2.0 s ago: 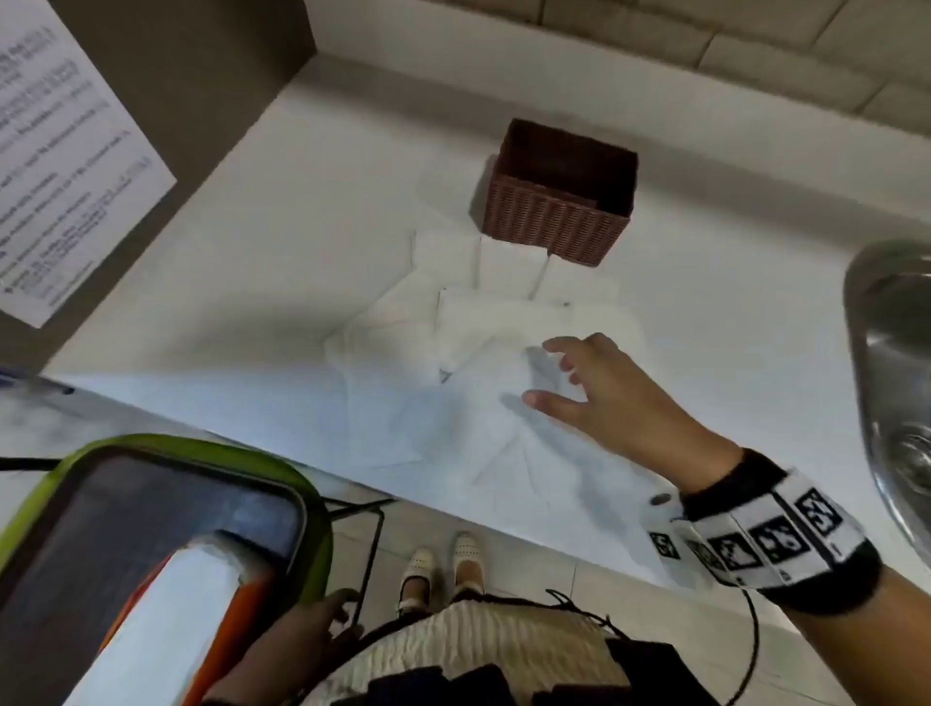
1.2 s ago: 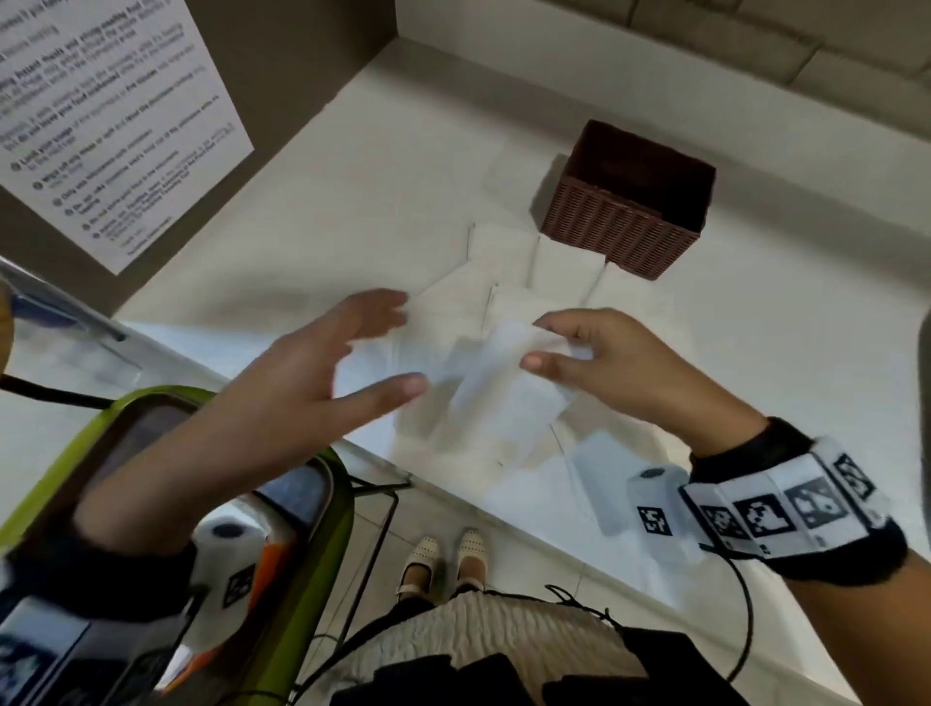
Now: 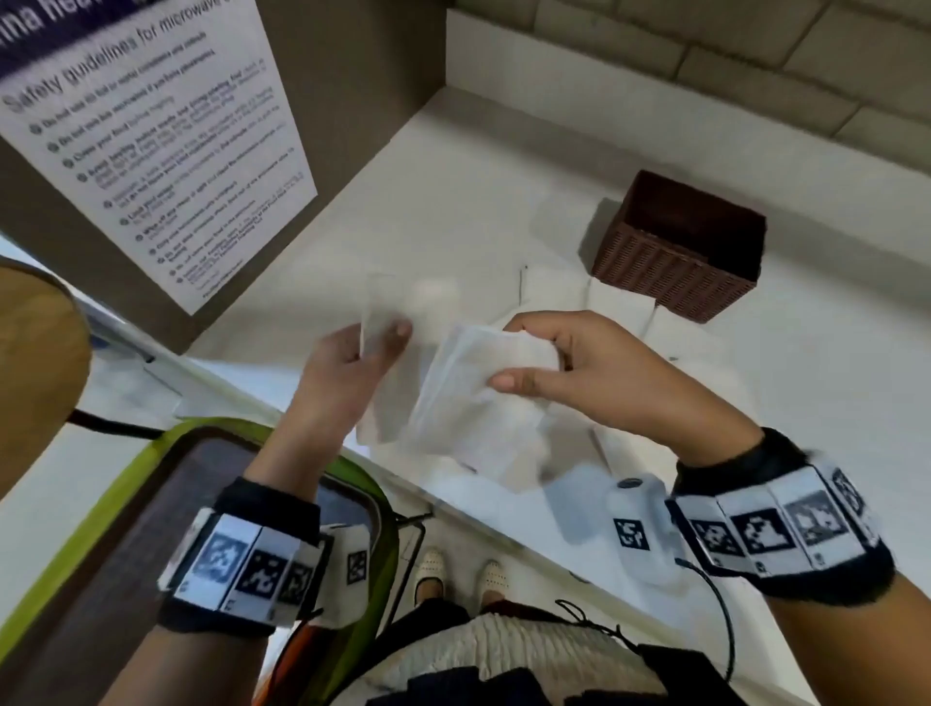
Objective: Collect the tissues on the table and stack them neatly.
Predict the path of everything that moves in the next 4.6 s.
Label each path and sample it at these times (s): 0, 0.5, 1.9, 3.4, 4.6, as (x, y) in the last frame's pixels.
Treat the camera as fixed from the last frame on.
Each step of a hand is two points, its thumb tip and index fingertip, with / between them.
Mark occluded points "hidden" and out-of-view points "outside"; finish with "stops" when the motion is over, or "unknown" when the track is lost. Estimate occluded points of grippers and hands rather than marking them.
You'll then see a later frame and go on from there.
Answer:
stack of white tissues: (404, 357) (511, 435) (449, 401) (471, 386) (408, 393)
small bunch of folded white tissues: (652, 382) (652, 382) (652, 382) (652, 382) (617, 378)
left hand: (403, 321)/(415, 347) (509, 390)/(514, 394) (439, 371)/(440, 367) (464, 350)/(472, 353) (401, 353)/(401, 355)
right hand: (489, 379)/(490, 372) (552, 375)/(561, 332) (671, 475)/(674, 458) (691, 438)/(689, 354) (626, 381)/(643, 381)

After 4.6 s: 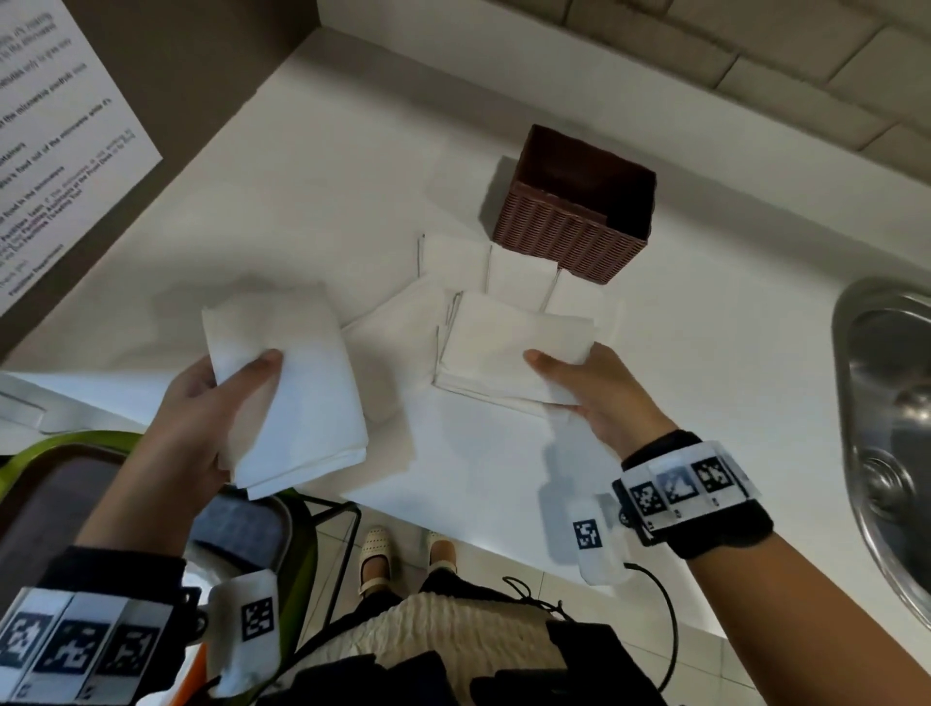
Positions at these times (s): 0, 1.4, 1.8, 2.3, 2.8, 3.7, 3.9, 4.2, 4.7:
stack of white tissues: (288, 389) (184, 367) (204, 303) (394, 331) (343, 368) (337, 389) (329, 390) (331, 380) (316, 369)
small bunch of folded white tissues: (512, 351) (392, 347) (390, 333) hidden hidden hidden hidden hidden hidden
small bunch of folded white tissues: (582, 301) (582, 301) (579, 310) (575, 320) (572, 331) (518, 309) (516, 310) (516, 306) (495, 263)
left hand: (274, 345)/(281, 346) (147, 327)/(161, 321) (188, 272)/(183, 263) (334, 263)/(390, 284) (342, 316)/(353, 332) (324, 343)/(331, 350) (314, 337)/(322, 349) (316, 329)/(324, 338) (297, 324)/(306, 332)
right hand: (528, 351)/(548, 347) (402, 339)/(456, 294) (401, 339)/(421, 313) (395, 275)/(403, 252) (570, 307)/(631, 299) (508, 279)/(544, 274) (490, 293)/(556, 283) (503, 297)/(570, 279) (489, 241)/(491, 245)

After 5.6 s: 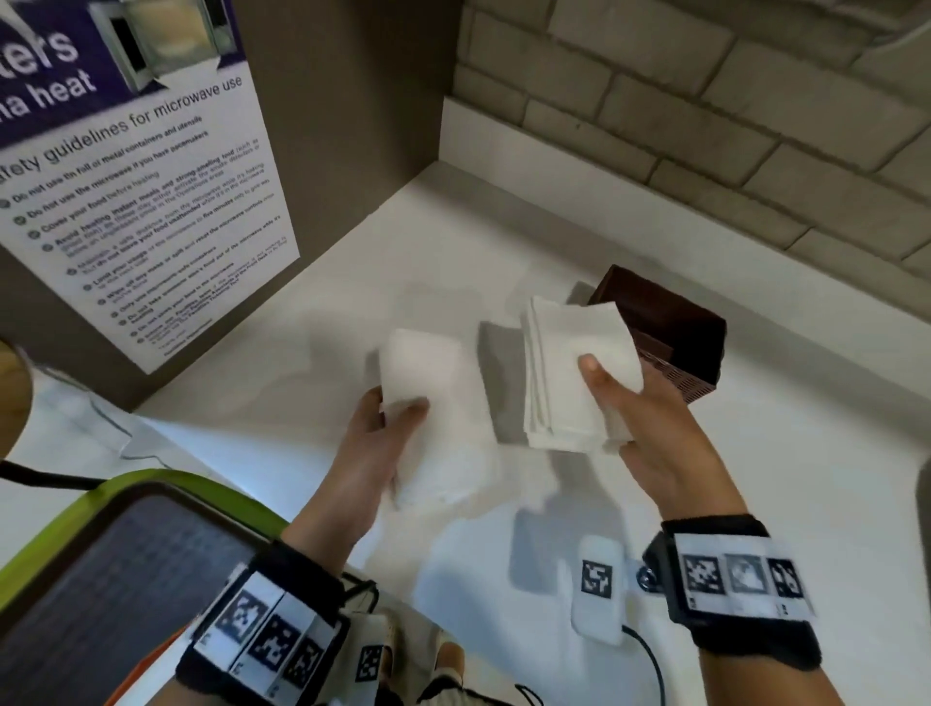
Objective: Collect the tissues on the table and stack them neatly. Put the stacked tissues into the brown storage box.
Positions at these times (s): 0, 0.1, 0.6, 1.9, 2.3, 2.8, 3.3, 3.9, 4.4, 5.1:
stack of white tissues: (436, 419) (465, 417) (552, 438) (607, 423) (595, 442) (600, 401) (646, 377) (656, 330) (659, 342) (632, 328)
left hand: (421, 399)/(416, 388) (455, 393)/(450, 385) (571, 418)/(540, 395) (601, 465)/(581, 381) (629, 393)/(608, 383) (597, 365)/(607, 358) (626, 348)/(598, 332) (626, 319)/(627, 308) (649, 322)/(628, 314) (614, 348)/(617, 335)
right hand: (582, 358)/(577, 336) (582, 367)/(568, 342) (568, 429)/(610, 407) (608, 457)/(631, 406) (632, 426)/(622, 406) (670, 410)/(679, 412) (704, 388)/(689, 369) (701, 338)/(693, 320) (686, 347)/(682, 331) (673, 377)/(675, 320)

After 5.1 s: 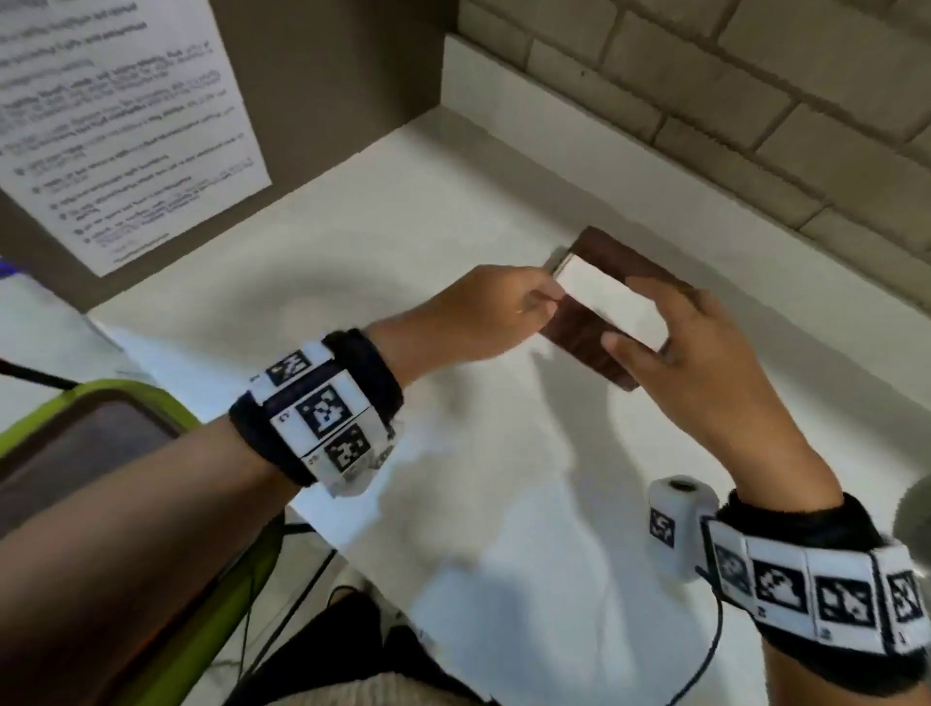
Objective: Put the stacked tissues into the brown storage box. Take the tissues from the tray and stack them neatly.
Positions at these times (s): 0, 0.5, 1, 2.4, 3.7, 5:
thick stack of white tissues: hidden (5, 633) (74, 604) (46, 621) (440, 369) (524, 390)
left hand: (550, 299)/(563, 289) (141, 598)/(171, 575) (99, 601)/(95, 555) (49, 637)/(67, 592) (354, 312)/(395, 318) (517, 436)/(520, 381)
right hand: (608, 336)/(625, 277) (331, 501)/(320, 464) (113, 657)/(126, 607) (91, 628)/(125, 539) (508, 374)/(505, 357) (519, 418)/(540, 374)

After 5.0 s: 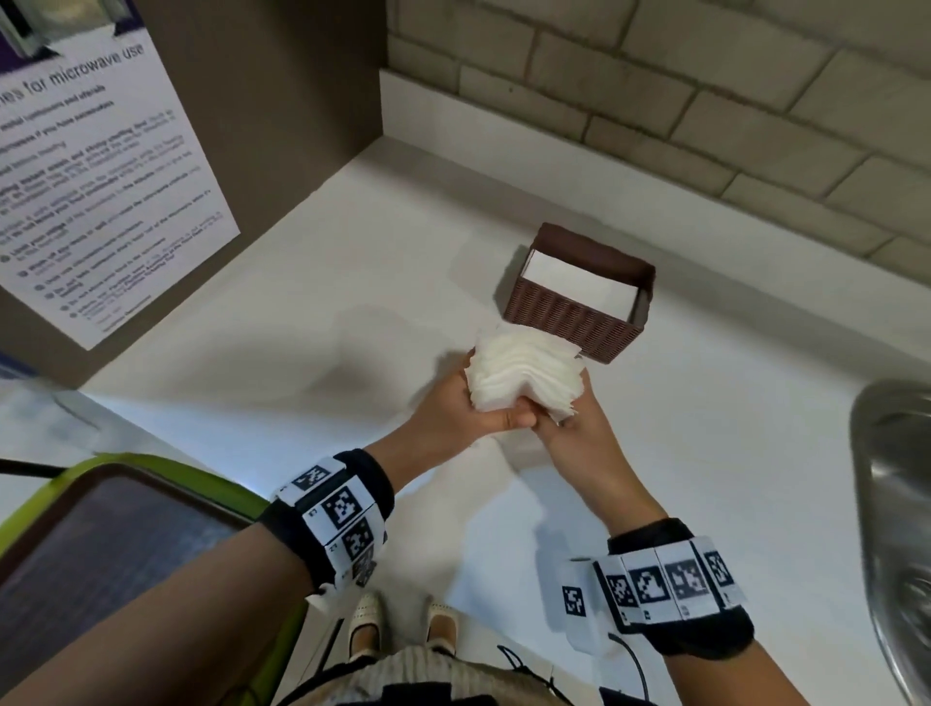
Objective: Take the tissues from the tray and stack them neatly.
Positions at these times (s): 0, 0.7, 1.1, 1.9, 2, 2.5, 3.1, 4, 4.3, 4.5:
thick stack of white tissues: (524, 373) (525, 374) (529, 380) (498, 327) (521, 335) (525, 369) (518, 370) (517, 392) (523, 386) (515, 393)
left hand: (524, 418)/(516, 368) (519, 412)/(501, 347) (521, 369)/(515, 344) (476, 286)/(472, 285) (500, 300)/(495, 293) (477, 310)/(459, 305) (462, 311)/(447, 312) (497, 411)/(485, 344) (500, 386)/(487, 325) (490, 415)/(492, 340)
right hand: (522, 402)/(532, 359) (514, 402)/(547, 354) (521, 380)/(544, 342) (553, 350)/(550, 336) (567, 337)/(561, 327) (586, 342)/(613, 347) (586, 336)/(572, 339) (530, 427)/(554, 388) (538, 407)/(583, 360) (531, 431)/(563, 373)

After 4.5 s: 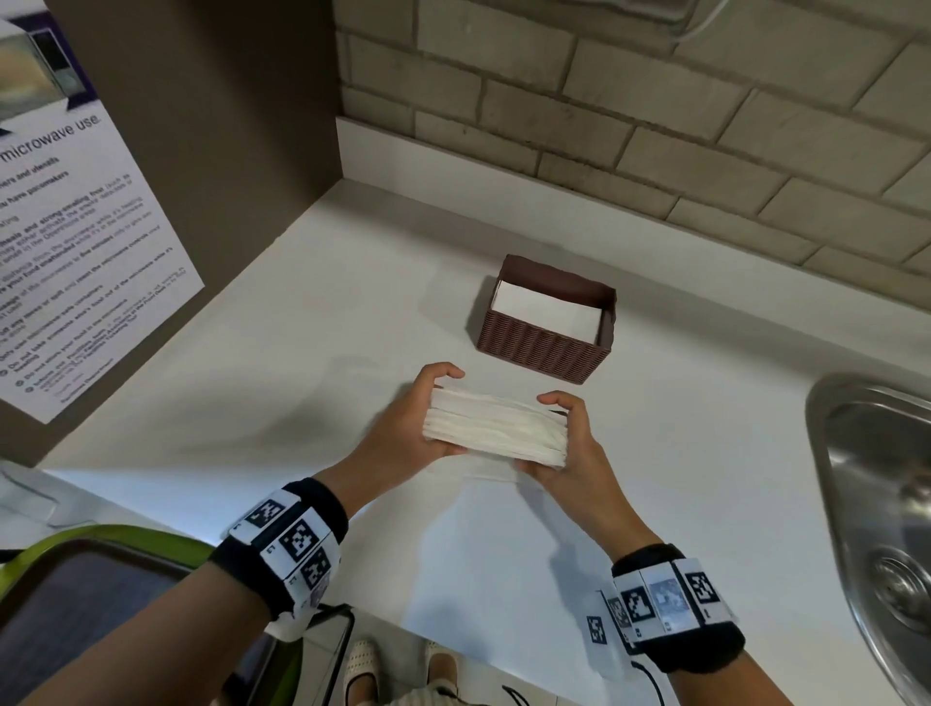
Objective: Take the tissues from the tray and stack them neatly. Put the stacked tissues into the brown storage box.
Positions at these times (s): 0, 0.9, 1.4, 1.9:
thick stack of white tissues: (496, 425) (509, 436) (571, 282) (557, 299)
left hand: (474, 450)/(470, 376) (475, 391)/(467, 363) (525, 279)/(537, 257) (520, 285)/(523, 279)
right hand: (515, 461)/(540, 402) (529, 434)/(538, 385) (611, 280)/(620, 252) (593, 302)/(604, 279)

